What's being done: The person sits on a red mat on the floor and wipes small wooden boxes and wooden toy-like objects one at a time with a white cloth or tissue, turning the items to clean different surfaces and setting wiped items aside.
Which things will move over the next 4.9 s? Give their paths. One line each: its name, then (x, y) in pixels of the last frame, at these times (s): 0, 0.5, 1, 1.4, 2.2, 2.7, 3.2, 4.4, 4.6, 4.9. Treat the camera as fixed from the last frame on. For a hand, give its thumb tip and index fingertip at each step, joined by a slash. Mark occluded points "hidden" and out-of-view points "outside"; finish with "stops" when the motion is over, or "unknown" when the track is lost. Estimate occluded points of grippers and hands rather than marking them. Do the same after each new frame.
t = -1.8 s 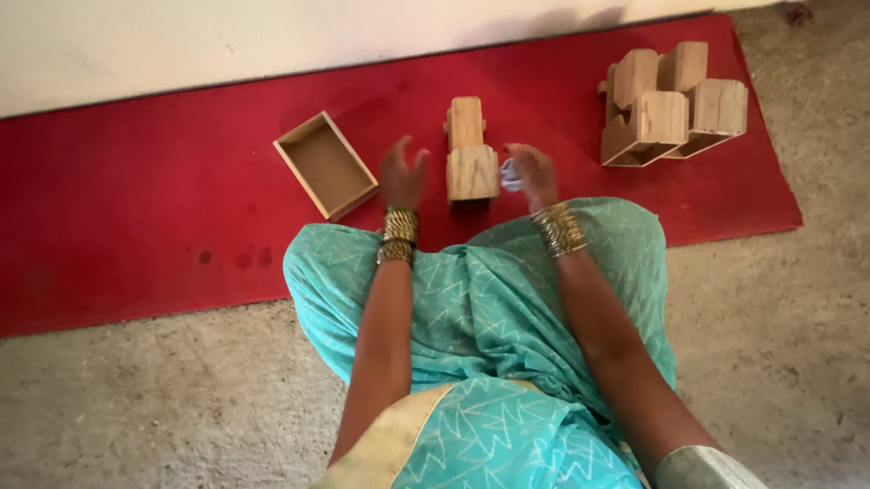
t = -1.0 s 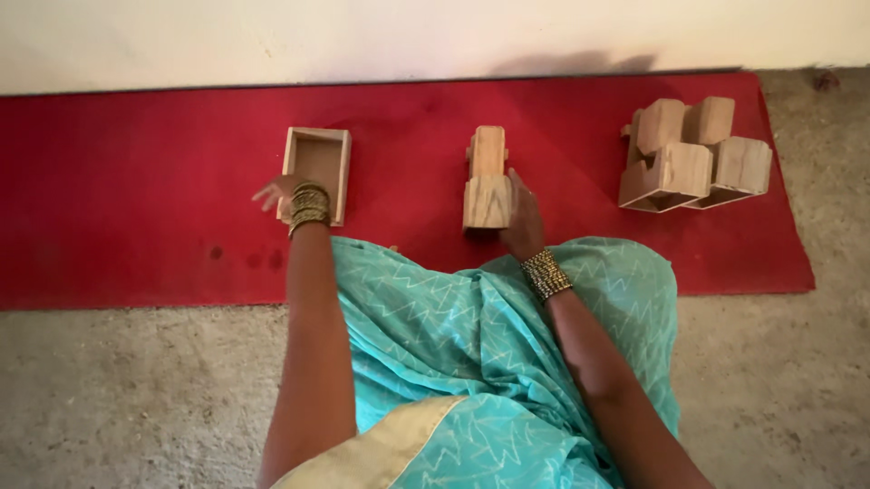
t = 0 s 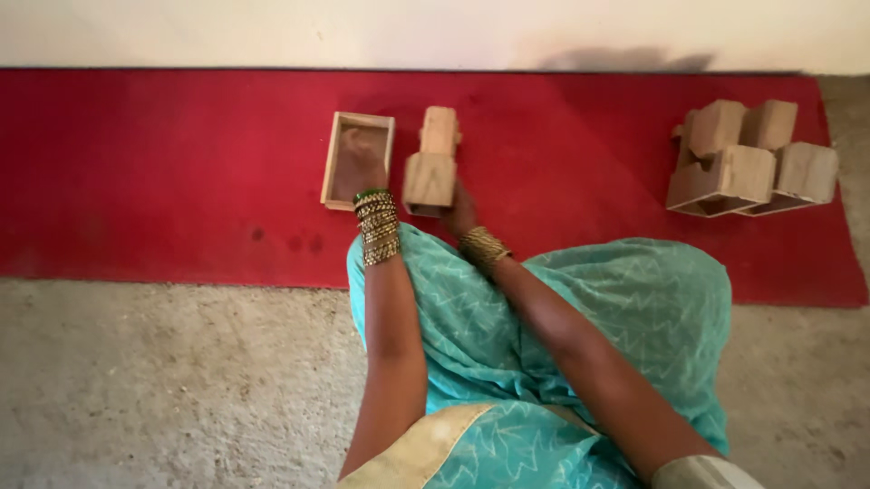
wooden toy truck: (432, 163) (389, 146) (386, 156) stops
wooden toy truck: (719, 160) (719, 160) (719, 160) (711, 161) (525, 163) (533, 165) (535, 156) (535, 167) (522, 165) (505, 169)
left hand: (363, 142)/(355, 138) (397, 129)/(366, 108) (413, 152)/(356, 122) (410, 155)/(352, 129) (411, 158)/(366, 129) (483, 147)/(457, 111) (571, 174)/(553, 141) (503, 152)/(477, 137) (483, 147)/(464, 131) (469, 143)/(461, 138)
right hand: (430, 187)/(439, 153) (371, 176)/(374, 138) (604, 142)/(599, 133) (688, 158)/(731, 133) (506, 182)/(525, 157) (514, 201)/(519, 163) (549, 145)/(567, 118) (514, 171)/(523, 139) (473, 175)/(478, 142) (517, 171)/(536, 143)

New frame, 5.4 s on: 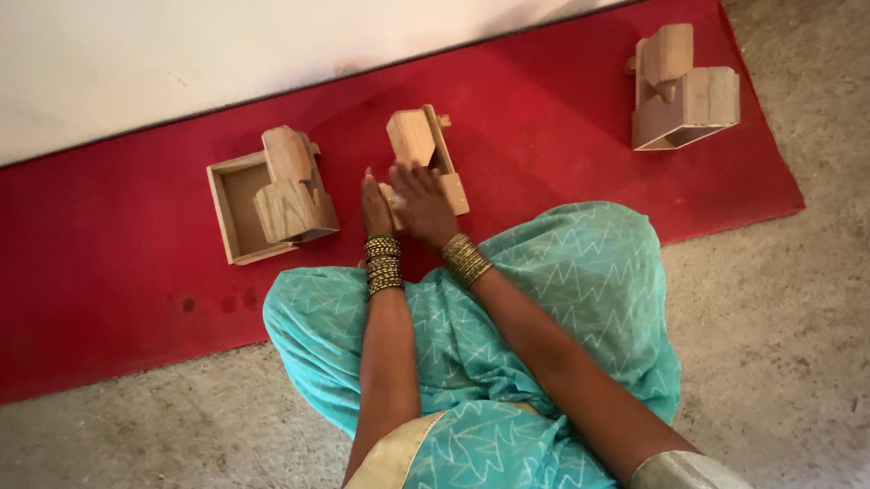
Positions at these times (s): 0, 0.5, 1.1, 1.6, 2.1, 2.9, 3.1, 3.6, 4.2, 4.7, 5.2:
wooden toy truck: (424, 170) (426, 169) (433, 170) (453, 181) (453, 180) (458, 208) (440, 212) (419, 219) (419, 216) (421, 210) (445, 208)
left hand: (365, 160)/(370, 150) (368, 162)/(373, 152) (400, 160)/(401, 169) (416, 183)/(433, 169) (435, 189)/(454, 170) (391, 181)/(411, 171) (347, 192)/(362, 173) (311, 229)/(334, 210) (414, 206)/(360, 160) (426, 217)/(386, 154) (439, 226)/(420, 164)
right hand: (390, 201)/(392, 170) (401, 206)/(403, 179) (468, 168)/(466, 168) (519, 144)/(503, 146) (482, 189)/(487, 149) (513, 149)/(482, 158) (497, 159)/(463, 163) (480, 169)/(461, 189) (473, 172)/(470, 175) (430, 230)/(429, 202) (441, 251)/(436, 221)

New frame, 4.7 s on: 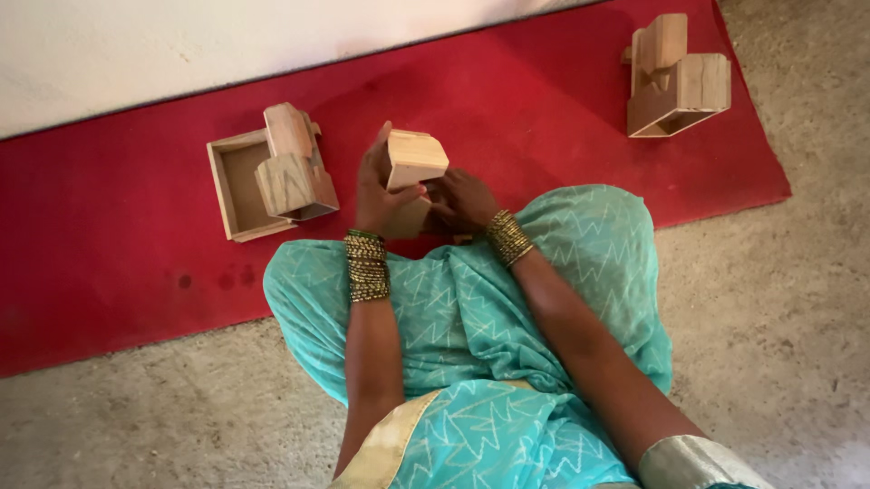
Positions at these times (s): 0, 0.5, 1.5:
wooden toy truck: (419, 183) (442, 182) (406, 181)
left hand: (423, 189)/(386, 125) (436, 200)/(419, 136) (401, 154)/(333, 137)
right hand: (427, 204)/(427, 177) (438, 227)/(433, 198) (470, 168)/(483, 154)

